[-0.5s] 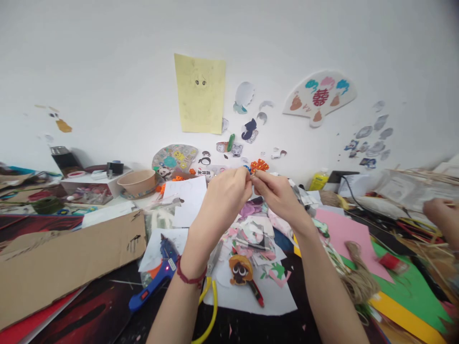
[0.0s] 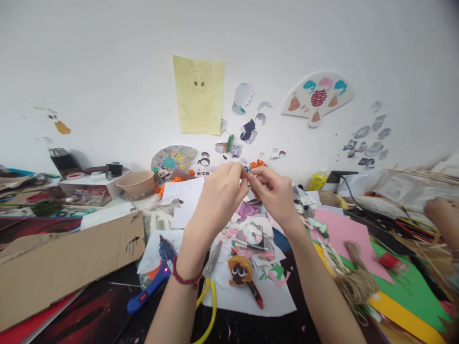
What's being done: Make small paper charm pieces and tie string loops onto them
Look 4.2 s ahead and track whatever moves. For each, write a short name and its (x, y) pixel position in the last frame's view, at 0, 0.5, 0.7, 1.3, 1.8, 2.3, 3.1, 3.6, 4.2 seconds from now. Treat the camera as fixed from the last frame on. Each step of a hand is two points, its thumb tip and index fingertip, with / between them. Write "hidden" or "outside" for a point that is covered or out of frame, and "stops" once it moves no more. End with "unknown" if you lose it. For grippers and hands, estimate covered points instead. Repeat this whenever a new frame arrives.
short twine loop: (247, 176) (249, 174) (250, 173) (253, 182) (261, 182) (257, 182) (255, 178) (252, 173) (258, 170)
left hand: (244, 179)/(245, 180) (246, 180)/(246, 182) (249, 179)/(247, 183) (251, 182)/(255, 184) (262, 182)/(258, 186) (256, 181)/(249, 196) (255, 178)/(256, 174) (246, 169)/(249, 175) (253, 170)/(252, 178)
right hand: (247, 176)/(246, 179) (250, 177)/(251, 181) (252, 176)/(252, 181) (254, 181)/(256, 182) (264, 175)/(262, 181) (261, 181)/(260, 186) (261, 182)/(256, 181) (256, 180)/(252, 178) (265, 171)/(264, 178)

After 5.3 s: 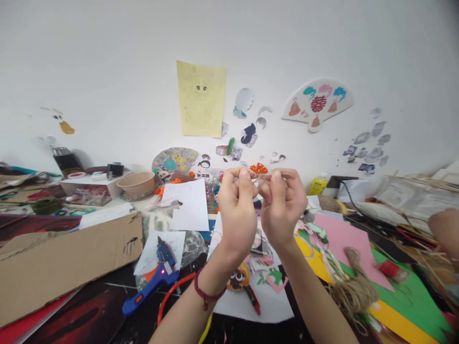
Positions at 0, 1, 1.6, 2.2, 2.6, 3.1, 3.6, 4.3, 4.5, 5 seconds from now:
right hand: (275, 174)/(272, 179) (279, 173)/(278, 188) (278, 166)/(274, 173) (273, 165)/(264, 170) (267, 168)/(260, 174) (273, 165)/(267, 179) (273, 167)/(266, 180) (263, 172)/(258, 183) stops

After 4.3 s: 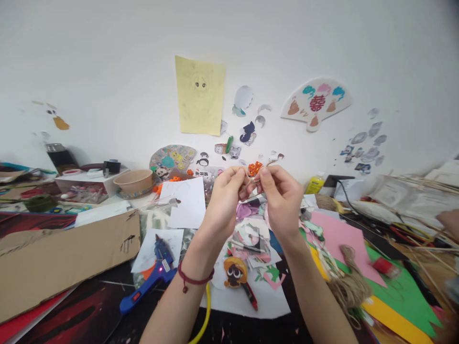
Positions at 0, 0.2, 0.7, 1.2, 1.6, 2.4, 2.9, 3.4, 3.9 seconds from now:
short twine loop: (253, 181) (255, 181) (253, 181) (248, 180) (248, 181) (260, 174) (262, 170) (257, 170) (258, 171)
left hand: (250, 169)/(250, 180) (254, 168)/(255, 178) (252, 167)/(251, 184) (247, 178)/(243, 180) (248, 185)/(240, 180) (259, 172)/(259, 173) (245, 160)/(249, 156) (257, 170)/(254, 172) (258, 168)/(254, 172)
right hand: (263, 169)/(257, 181) (265, 168)/(259, 179) (265, 167)/(260, 180) (265, 165)/(262, 184) (264, 166)/(265, 187) (264, 170)/(256, 183) (271, 167)/(264, 170) stops

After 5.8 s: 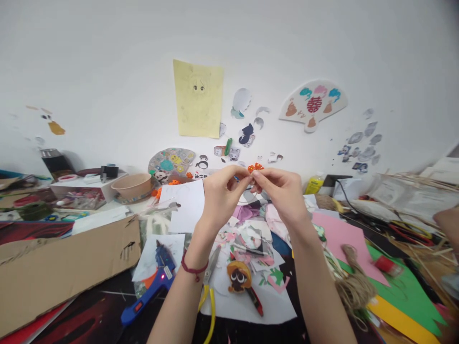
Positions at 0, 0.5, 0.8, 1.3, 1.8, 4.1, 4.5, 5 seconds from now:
short twine loop: (252, 175) (255, 175) (256, 174) (251, 175) (243, 174) (252, 192) (251, 193) (244, 187)
left hand: (251, 178)/(250, 179) (255, 179)/(257, 178) (256, 178)/(256, 178) (252, 178)/(250, 181) (247, 179)/(247, 177) (256, 192)/(248, 197) (256, 191)/(249, 196) (252, 188)/(243, 194)

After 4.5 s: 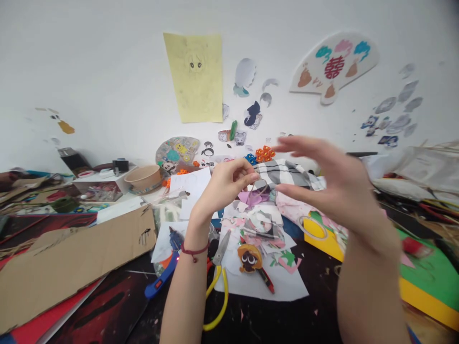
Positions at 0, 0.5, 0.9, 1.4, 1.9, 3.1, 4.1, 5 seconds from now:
short twine loop: (257, 178) (250, 172) (246, 173) (246, 192) (245, 194) (250, 195) (247, 188) (249, 194)
left hand: (263, 175)/(255, 181) (257, 172)/(248, 179) (248, 177)/(245, 183) (245, 189)/(242, 198) (246, 187)/(242, 196) (247, 183)/(245, 199) (247, 186)/(247, 192) (251, 196)/(250, 197)
right hand: (267, 191)/(267, 147) (250, 172)/(246, 169) (249, 172)/(246, 174) (249, 189)/(245, 190) (253, 186)/(248, 186) (259, 186)/(255, 191) (254, 187)/(251, 191) (252, 188)/(249, 193)

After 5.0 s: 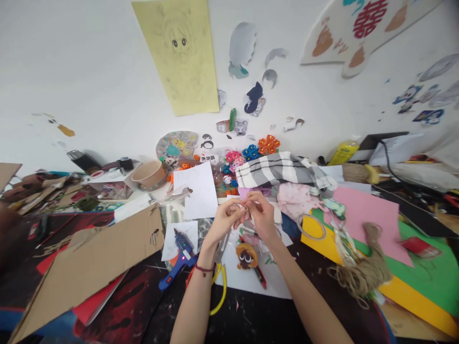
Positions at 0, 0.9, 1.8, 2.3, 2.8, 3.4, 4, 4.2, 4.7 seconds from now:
left hand: (246, 209)/(246, 206) (239, 203)/(238, 206) (235, 200)/(236, 207) (233, 197)/(234, 199) (238, 200)/(244, 205) (240, 201)/(240, 203) (237, 200)/(240, 203) (233, 198)/(237, 205) (239, 203)/(240, 204)
right hand: (247, 201)/(244, 205) (247, 200)/(244, 202) (251, 200)/(249, 205) (251, 198)/(248, 202) (245, 200)/(244, 203) (247, 199)/(246, 205) (248, 201)/(242, 192) (239, 206)/(238, 199) (242, 201)/(241, 200)

